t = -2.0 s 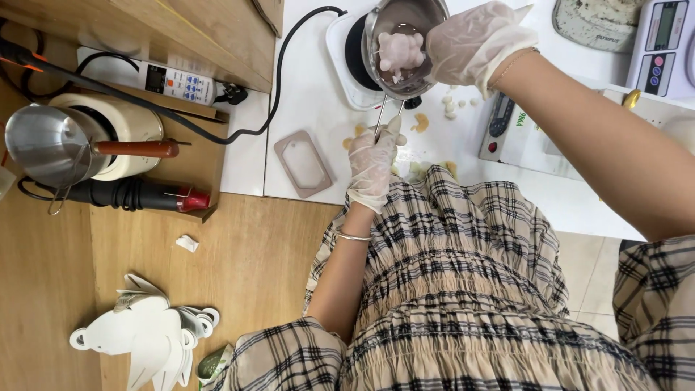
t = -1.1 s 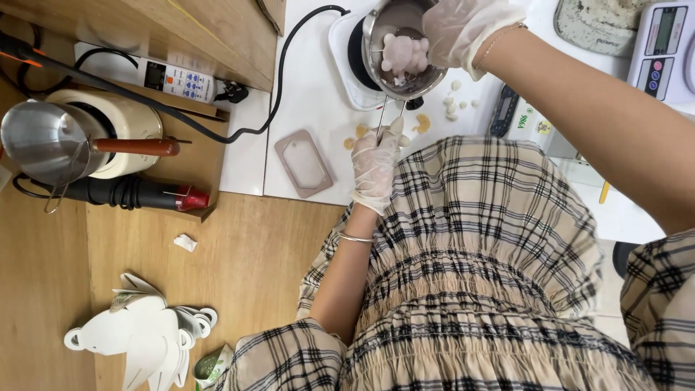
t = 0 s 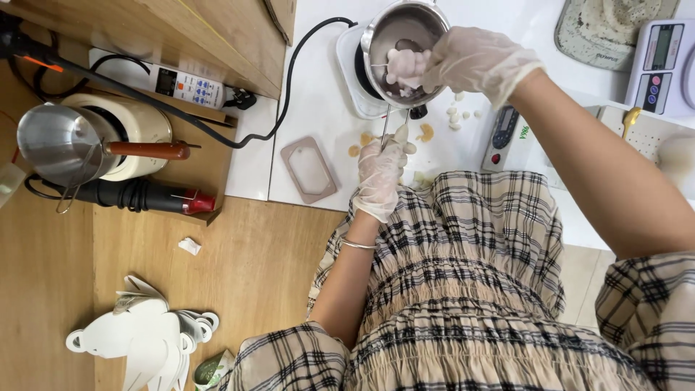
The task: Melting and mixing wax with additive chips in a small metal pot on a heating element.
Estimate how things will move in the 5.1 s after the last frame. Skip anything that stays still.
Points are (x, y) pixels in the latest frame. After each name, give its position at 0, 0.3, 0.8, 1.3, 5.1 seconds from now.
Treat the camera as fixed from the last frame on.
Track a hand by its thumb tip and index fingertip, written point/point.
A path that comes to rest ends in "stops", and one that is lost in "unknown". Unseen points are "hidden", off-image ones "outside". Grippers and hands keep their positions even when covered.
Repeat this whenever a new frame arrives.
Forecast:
small steel melting pot with wire handle: (405, 53) (403, 51) (401, 53) (400, 53) (400, 67)
yellow-handled craft knife: hidden (445, 63) (449, 77) (465, 97) (445, 50)
right hand: (434, 84)/(437, 82) (450, 79)/(440, 60) (464, 78)/(467, 86) (473, 100)/(463, 93) (475, 39)/(476, 39)

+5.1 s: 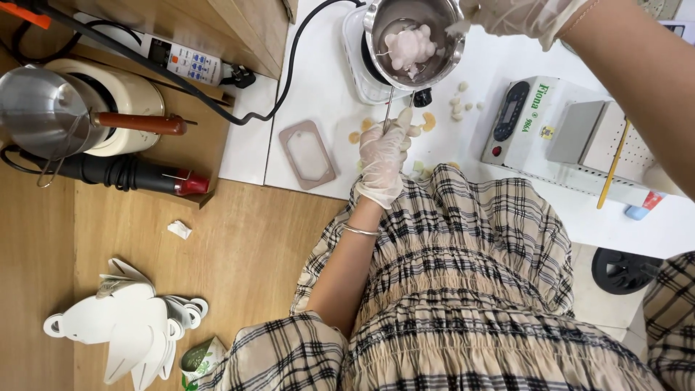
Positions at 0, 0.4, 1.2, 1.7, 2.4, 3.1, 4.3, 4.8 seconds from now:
small steel melting pot with wire handle: (414, 39) (412, 35) (416, 36) (416, 39) (424, 39) (428, 44) (399, 49) (406, 50)
pink bear-shaped wax piece: (409, 48) (410, 43) (414, 52) (414, 52) (414, 52) (414, 52) (399, 51) (400, 59)
yellow-handled craft knife: (458, 27) (442, 49) (466, 8) outside (476, 145) (467, 154) stops
long gold spoon: (615, 161) (615, 161) (615, 161) (615, 161) (615, 161) (693, 132) (489, 23) (456, 61)
left hand: (408, 113)/(413, 132) (410, 109)/(417, 131) (409, 111)/(416, 132) (401, 117)/(405, 139) (406, 119)/(411, 135) (416, 121)/(419, 138) (399, 129)/(400, 137) (401, 128)/(403, 139)
right hand: (490, 17)/(489, 18) (476, 37)/(489, 36) (480, 16)/(487, 13) (507, 15)/(515, 4) (474, 158)/(488, 159) (604, 170)/(635, 158) (460, 66)/(467, 73) (438, 98)/(435, 95)

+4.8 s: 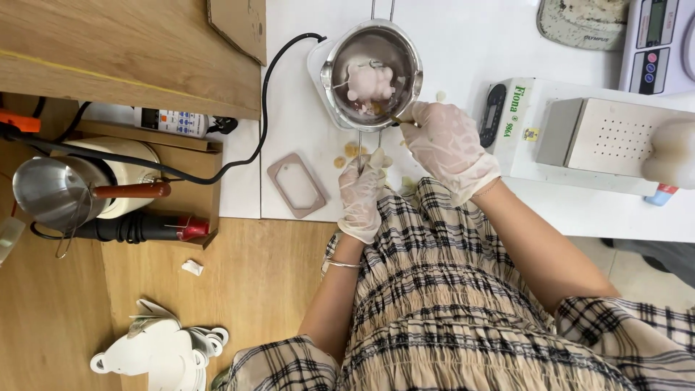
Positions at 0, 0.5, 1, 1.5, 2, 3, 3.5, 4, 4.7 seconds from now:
long gold spoon: (391, 117) (377, 124) (372, 125) (362, 120) (396, 122) (392, 122) (374, 119) (401, 121) (416, 84)
right hand: (405, 124)/(404, 120) (390, 134)/(390, 137) (379, 133)/(379, 138) (370, 126)/(370, 132) (406, 131)/(408, 129) (400, 132)/(400, 125) (380, 130)/(379, 132) (406, 132)/(409, 124) (428, 90)/(437, 93)

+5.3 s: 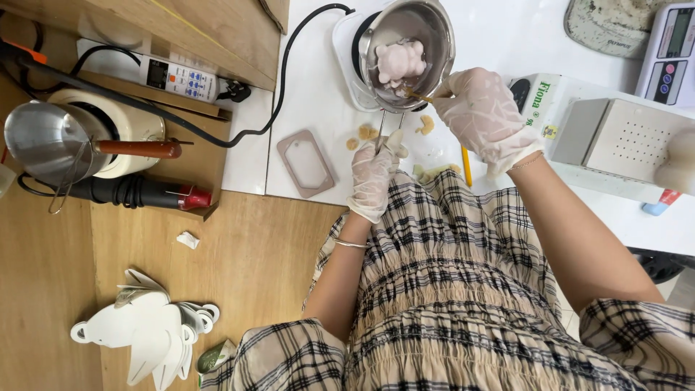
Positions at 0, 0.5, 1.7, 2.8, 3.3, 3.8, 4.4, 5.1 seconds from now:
pink bear-shaped wax piece: (400, 62) (402, 66) (408, 65) (417, 60) (409, 63) (409, 65) (407, 69) (402, 66)
long gold spoon: (422, 98) (415, 101) (407, 106) (399, 96) (418, 99) (430, 98) (425, 92) (446, 88)
right hand: (437, 102)/(438, 101) (429, 104)/(428, 104) (417, 111)/(415, 111) (410, 100)/(407, 107) (433, 100)/(428, 109) (442, 101)/(436, 105) (441, 95)/(441, 95) (441, 94)/(448, 93)

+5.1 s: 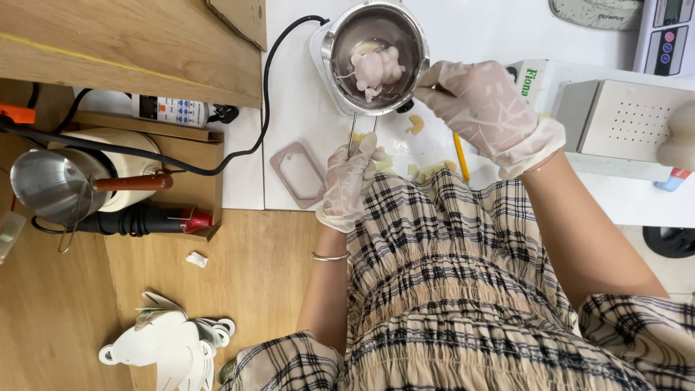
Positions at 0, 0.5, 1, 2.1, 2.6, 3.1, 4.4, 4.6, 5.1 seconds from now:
pink bear-shaped wax piece: (376, 68) (374, 62) (374, 50) (377, 49) (378, 47) (376, 50) (389, 50) stops
long gold spoon: (424, 86) (391, 82) (387, 74) (366, 66) (367, 63) (367, 64) (387, 71) (382, 72) (384, 76)
left hand: (372, 137)/(378, 156) (369, 134)/(368, 141) stops
right hand: (418, 93)/(426, 90) (413, 82)/(405, 77) (391, 80)/(391, 74) (386, 71)/(380, 68) (386, 62)/(376, 58) (382, 59)/(371, 54) (408, 79)/(403, 80) (401, 81)/(401, 79) (398, 89)/(402, 84)

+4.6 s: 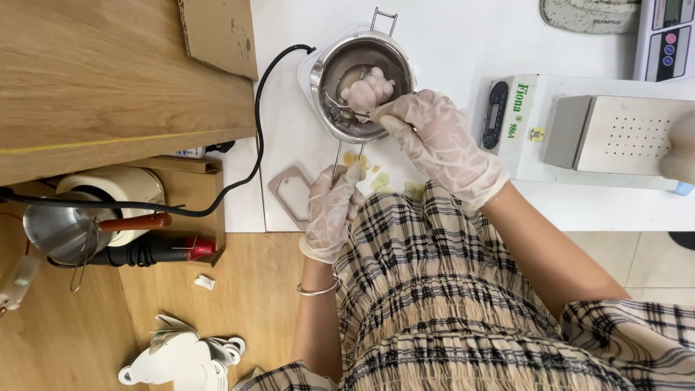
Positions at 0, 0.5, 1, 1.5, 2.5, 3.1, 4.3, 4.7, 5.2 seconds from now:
long gold spoon: (362, 115) (366, 116) (371, 119) (379, 125) (394, 120) (390, 118) (383, 120) (380, 114) (384, 114)
right hand: (380, 125)/(382, 119) (380, 128)/(385, 121) (386, 135)/(390, 129) (395, 139)/(395, 133) (419, 131)/(414, 123) (421, 130)/(398, 111) (410, 121)/(394, 115) (411, 134)/(394, 125) (404, 130)/(397, 120)

